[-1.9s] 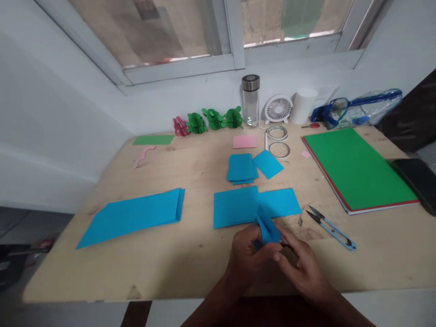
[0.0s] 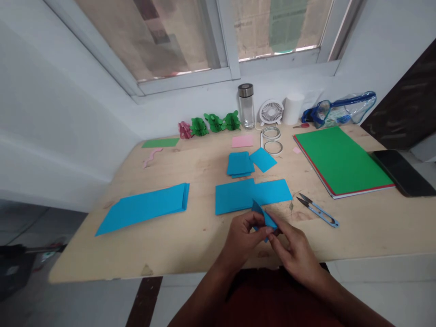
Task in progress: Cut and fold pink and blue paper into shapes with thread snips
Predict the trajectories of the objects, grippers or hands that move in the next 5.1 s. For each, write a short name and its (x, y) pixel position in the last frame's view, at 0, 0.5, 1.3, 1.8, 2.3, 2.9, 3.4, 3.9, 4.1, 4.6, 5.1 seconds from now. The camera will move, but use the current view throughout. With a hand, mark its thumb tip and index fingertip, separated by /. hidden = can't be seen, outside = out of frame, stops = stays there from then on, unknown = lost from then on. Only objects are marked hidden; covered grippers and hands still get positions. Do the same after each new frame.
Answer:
creased blue paper strip: (265, 216) (271, 216) (259, 192) (254, 192) (253, 194) (257, 193) (255, 193) (256, 193) (257, 193) (258, 194) (260, 195)
left hand: (274, 229)/(270, 230) (276, 239)/(271, 241) (229, 203)/(229, 210) (230, 204)/(229, 211) (232, 203)/(228, 198) (255, 206)/(260, 198) (256, 213)/(262, 201) (249, 202)/(256, 192) (255, 197)/(254, 185) (254, 201)/(249, 187) (255, 202)/(249, 186)
right hand: (269, 236)/(263, 213) (280, 221)/(273, 229) (282, 189)/(285, 176) (267, 194)/(265, 177) (262, 194)/(257, 180) (260, 192)/(256, 180) (265, 196)/(256, 188) (271, 212)/(259, 202) (273, 204)/(262, 196) (264, 188)/(263, 181) (264, 189)/(265, 184)

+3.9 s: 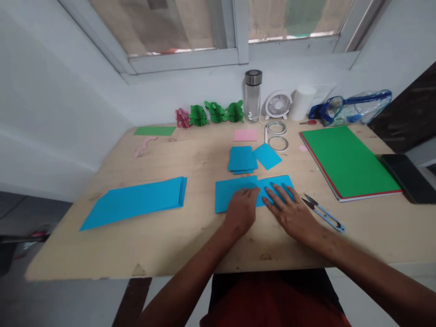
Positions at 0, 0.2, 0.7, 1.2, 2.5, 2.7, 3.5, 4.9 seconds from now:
creased blue paper strip: (261, 192) (261, 192) (262, 193) (264, 194) (271, 213) (272, 213) (277, 226) (284, 226)
left hand: (252, 201)/(260, 191) (260, 196)/(258, 183) (258, 200)/(253, 185) (259, 201)/(253, 184) (256, 215)/(256, 213) (257, 217)/(255, 214) (253, 228)/(254, 224) (265, 222)/(266, 220)
right hand: (275, 213)/(263, 201) (278, 205)/(267, 196) (268, 187)/(268, 180) (268, 188)/(269, 183) (289, 213)/(288, 217) (289, 216)/(289, 219) (299, 235)/(293, 224) (308, 242)/(301, 227)

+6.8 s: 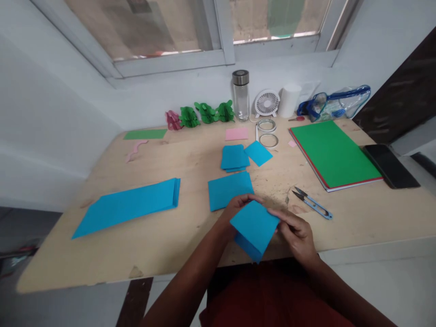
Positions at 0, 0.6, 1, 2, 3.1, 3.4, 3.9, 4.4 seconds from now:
creased blue paper strip: (255, 227) (261, 215) (261, 215) (262, 220) (262, 226) stops
second blue paper strip: (249, 247) (252, 231) (252, 231) (257, 237) hidden hidden hidden hidden
blue-handled thread snips: (313, 203) (313, 203) (313, 203) (313, 203) (313, 203) (311, 200) (311, 213) (299, 243)
left hand: (261, 205)/(261, 203) (239, 221)/(241, 220) (243, 235)/(239, 220) (264, 250)/(261, 249) (255, 248)/(259, 247) stops
right hand: (279, 223)/(267, 213) (283, 211)/(274, 200) (283, 210)/(274, 201) (284, 217)/(275, 203) (300, 214)/(294, 202) (308, 203)/(309, 196) (307, 218)/(313, 224) (299, 244)/(299, 250)

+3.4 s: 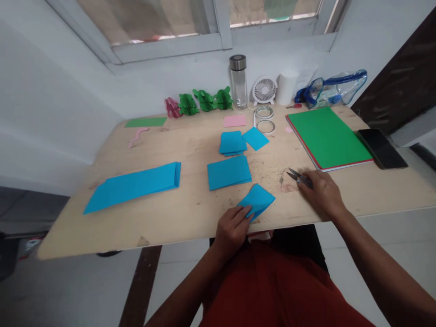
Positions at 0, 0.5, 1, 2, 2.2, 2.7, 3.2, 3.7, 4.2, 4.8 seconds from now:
blue-handled thread snips: (303, 180) (302, 189) (289, 215) (284, 210) (283, 210) (283, 209) (282, 211) (281, 215) (276, 224) (278, 222)
left hand: (249, 220)/(255, 217) (248, 221)/(253, 220) (247, 221)/(254, 219) (261, 223)/(262, 218) (273, 217)/(275, 202) (268, 216)/(271, 199) (265, 220)/(271, 203) (261, 224)/(270, 206) (253, 225)/(267, 211) (253, 226)/(266, 211)
right hand: (300, 183)/(302, 176) (297, 193)/(303, 199) (289, 215)/(290, 221) (286, 212)/(280, 206) (286, 211)/(280, 207) (287, 211)/(279, 206) (287, 213)/(280, 205) (285, 218)/(278, 210) (276, 229)/(275, 215) (276, 224)/(276, 217)

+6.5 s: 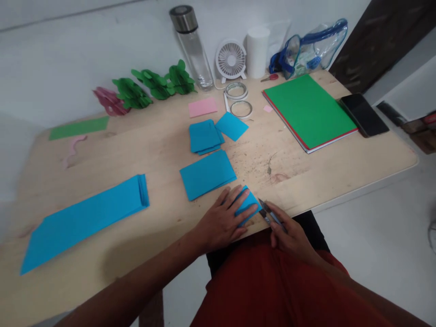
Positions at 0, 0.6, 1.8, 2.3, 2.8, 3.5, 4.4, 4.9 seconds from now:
creased blue paper strip: (246, 203) (251, 217) (251, 216) (251, 216) (250, 222) (250, 221) stops
blue-handled thread snips: (272, 216) (274, 229) (272, 220) (272, 218) (271, 224) (271, 222) (270, 219) (270, 219)
left hand: (247, 230)/(257, 207) (250, 245)/(261, 222) (248, 243)/(262, 223) (251, 237)/(258, 217) (248, 242)/(257, 224) (250, 242)/(258, 223) (256, 234)/(262, 215) (253, 232)/(260, 212)
right hand: (270, 222)/(264, 205) (273, 236)/(267, 215) (271, 225)/(266, 208) (270, 224)/(265, 205) (269, 229)/(263, 209) (269, 227)/(263, 207) (267, 224)/(264, 204) (266, 223)/(263, 204)

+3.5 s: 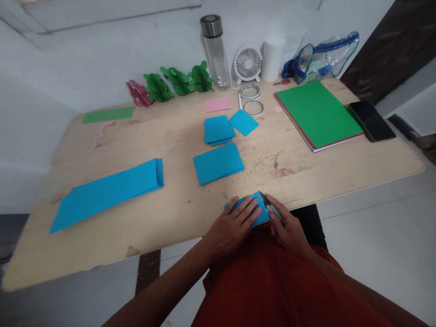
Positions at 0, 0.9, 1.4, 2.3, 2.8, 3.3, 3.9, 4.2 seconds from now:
creased blue paper strip: (253, 209) (250, 208) (250, 208) (252, 210) (257, 208) (256, 207) (236, 181) (241, 177)
blue-handled thread snips: (274, 212) (273, 208) (273, 209) (274, 206) (292, 205) (301, 196) (279, 166) (281, 171)
left hand: (252, 227)/(261, 211) (258, 221)/(265, 204) (256, 219)/(264, 202) (257, 219)/(265, 203) (261, 221)/(263, 199) (260, 226)/(262, 206) (231, 185)/(236, 181) (237, 178)/(243, 174)
right hand: (271, 215)/(267, 198) (270, 212)/(268, 196) (269, 211)/(266, 196) (273, 208)/(270, 197) (293, 210)/(290, 194) (301, 203)/(296, 184) (285, 172)/(276, 160) (278, 179)/(273, 163)

